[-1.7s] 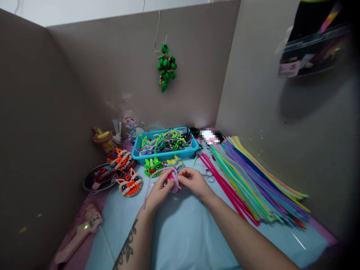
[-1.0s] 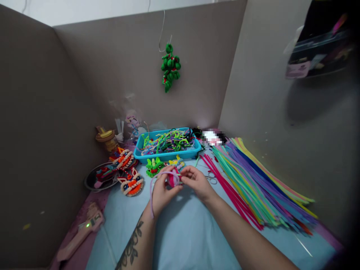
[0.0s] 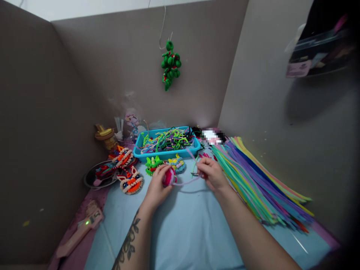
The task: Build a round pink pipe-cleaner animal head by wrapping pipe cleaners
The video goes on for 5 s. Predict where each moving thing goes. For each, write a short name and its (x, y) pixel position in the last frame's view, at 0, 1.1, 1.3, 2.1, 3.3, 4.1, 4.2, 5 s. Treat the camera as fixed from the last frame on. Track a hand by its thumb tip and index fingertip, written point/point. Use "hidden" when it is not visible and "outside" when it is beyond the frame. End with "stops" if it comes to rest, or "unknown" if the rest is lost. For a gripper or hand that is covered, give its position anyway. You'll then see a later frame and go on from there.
pink and lilac pipe-cleaner head: (169, 177) (176, 190) (177, 190) (174, 185) (161, 174) (175, 181) (175, 180) (175, 176)
left hand: (171, 185)/(173, 166) (179, 205)/(182, 180) (179, 206)/(182, 180) (179, 198)/(177, 175) (169, 179)/(163, 163) (184, 190)/(178, 168) (185, 190)/(178, 168) (181, 185)/(175, 166)
right hand: (196, 164)/(200, 167) (189, 179)/(184, 184) (189, 180)/(185, 186) (182, 180)/(181, 175) (195, 201)/(189, 202) (179, 177)/(179, 174) (180, 177)/(179, 174) (181, 179)/(179, 171)

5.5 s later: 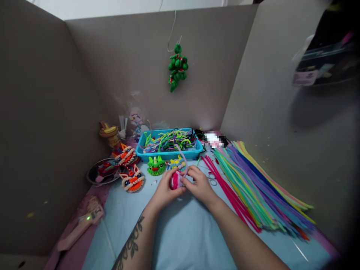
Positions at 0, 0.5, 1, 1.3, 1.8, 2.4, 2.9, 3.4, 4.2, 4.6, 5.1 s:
left hand: (185, 189)/(180, 169) (186, 187)/(185, 172) (188, 191)/(184, 172) (184, 185)/(179, 167) (186, 186)/(181, 168) (184, 183)/(177, 166) (177, 176)/(174, 166) (180, 178)/(177, 168) (184, 182)/(179, 168) stops
right hand: (183, 178)/(180, 176) (183, 176)/(185, 180) (186, 169)/(187, 172) (182, 175)/(182, 173) (182, 172)/(182, 176) (184, 170)/(181, 173) (179, 176)/(183, 181) (179, 178)/(183, 181) (182, 171)/(184, 177) stops

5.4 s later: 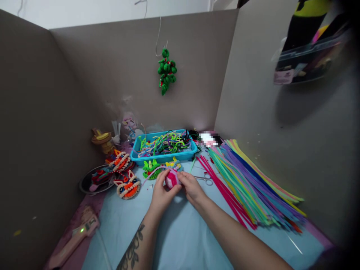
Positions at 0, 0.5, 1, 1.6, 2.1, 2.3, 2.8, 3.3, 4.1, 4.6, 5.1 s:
pink and lilac pipe-cleaner head: (172, 178) (167, 178) (169, 181) (174, 185) (177, 187) (175, 184) (176, 182) (171, 180) (167, 178) (172, 181) (171, 185)
left hand: (179, 185)/(171, 170) (167, 176)/(165, 168) (175, 187)/(168, 169) (178, 192)/(176, 171) (180, 197)/(178, 172) (180, 193)/(174, 170) (182, 188)/(175, 171) (178, 184)/(172, 170) (172, 180)/(164, 170) (166, 177)/(165, 174) (164, 176)/(165, 180)
right hand: (178, 172)/(177, 179) (172, 180)/(176, 185) (178, 177)/(177, 173) (179, 175)/(182, 178) (177, 176)/(180, 179) (178, 174)/(182, 178) (177, 175)/(184, 175) (175, 179)/(176, 178) (176, 181)/(173, 182) (177, 179)/(175, 183) (177, 183)/(175, 187)

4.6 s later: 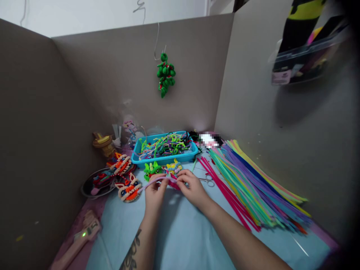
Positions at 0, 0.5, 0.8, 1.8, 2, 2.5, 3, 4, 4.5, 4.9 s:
pink and lilac pipe-cleaner head: (174, 183) (173, 186) (174, 185) (175, 186) (175, 186) (173, 190) (172, 177) (173, 183) (174, 179) (172, 179)
left hand: (167, 179)/(166, 176) (166, 177)/(166, 182) (167, 178)/(167, 181) (169, 179)/(166, 182) (170, 180)/(164, 179) (172, 180)/(166, 176) (178, 185)/(171, 168) (182, 191)/(177, 173) (178, 189)/(174, 171) (177, 188)/(173, 171)
right hand: (179, 181)/(176, 185) (178, 185)/(177, 188) (180, 182)/(178, 186) (180, 183)/(179, 187) (180, 183)/(179, 187) (176, 189)/(177, 192) (177, 183)/(174, 184) (183, 179)/(180, 180) (183, 179)/(185, 184) (181, 180)/(183, 184)

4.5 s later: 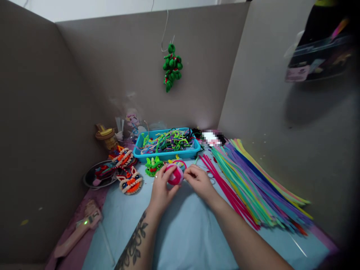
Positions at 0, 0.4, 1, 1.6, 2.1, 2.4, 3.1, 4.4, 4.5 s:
left hand: (179, 184)/(176, 167) (178, 184)/(175, 167) (182, 187)/(178, 169) (182, 186)/(177, 168) (175, 181)/(175, 168) (176, 183)/(175, 168) (180, 185)/(173, 165) (173, 174)/(172, 171) (171, 173)/(171, 171)
right hand: (185, 175)/(186, 180) (183, 176)/(185, 180) (186, 179)/(181, 179) (185, 177)/(183, 179) (181, 175)/(185, 178) (182, 173)/(185, 178) (182, 173)/(186, 178) (176, 185)/(177, 180) (176, 186)/(175, 177)

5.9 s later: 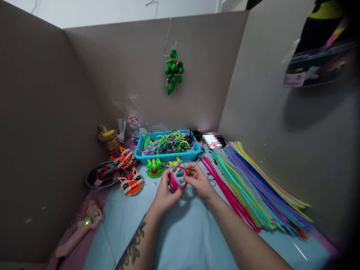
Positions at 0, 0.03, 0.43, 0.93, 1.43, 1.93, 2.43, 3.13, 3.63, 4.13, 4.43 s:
pink and lilac pipe-cleaner head: (177, 178) (177, 178) (178, 183) (180, 186) (180, 183) (178, 182) (178, 183) (180, 184) (182, 187) (177, 183) (178, 184)
left hand: (181, 190)/(176, 170) (181, 190)/(177, 171) (179, 193)/(182, 174) (180, 197)/(183, 174) (178, 193)/(183, 175) (176, 192)/(181, 175) (175, 193)/(182, 176) (179, 194)/(183, 175) (183, 196)/(185, 176) (184, 190)/(180, 171) (184, 190)/(180, 173)
right hand: (183, 177)/(185, 170) (184, 177)/(185, 171) (182, 181)/(181, 180) (183, 175)/(186, 182) (182, 179)/(185, 186) (180, 181)/(181, 184) (184, 174)/(187, 182) (182, 178)/(185, 180) (182, 177)/(184, 183) (181, 176)/(182, 183) (185, 174)/(184, 173)

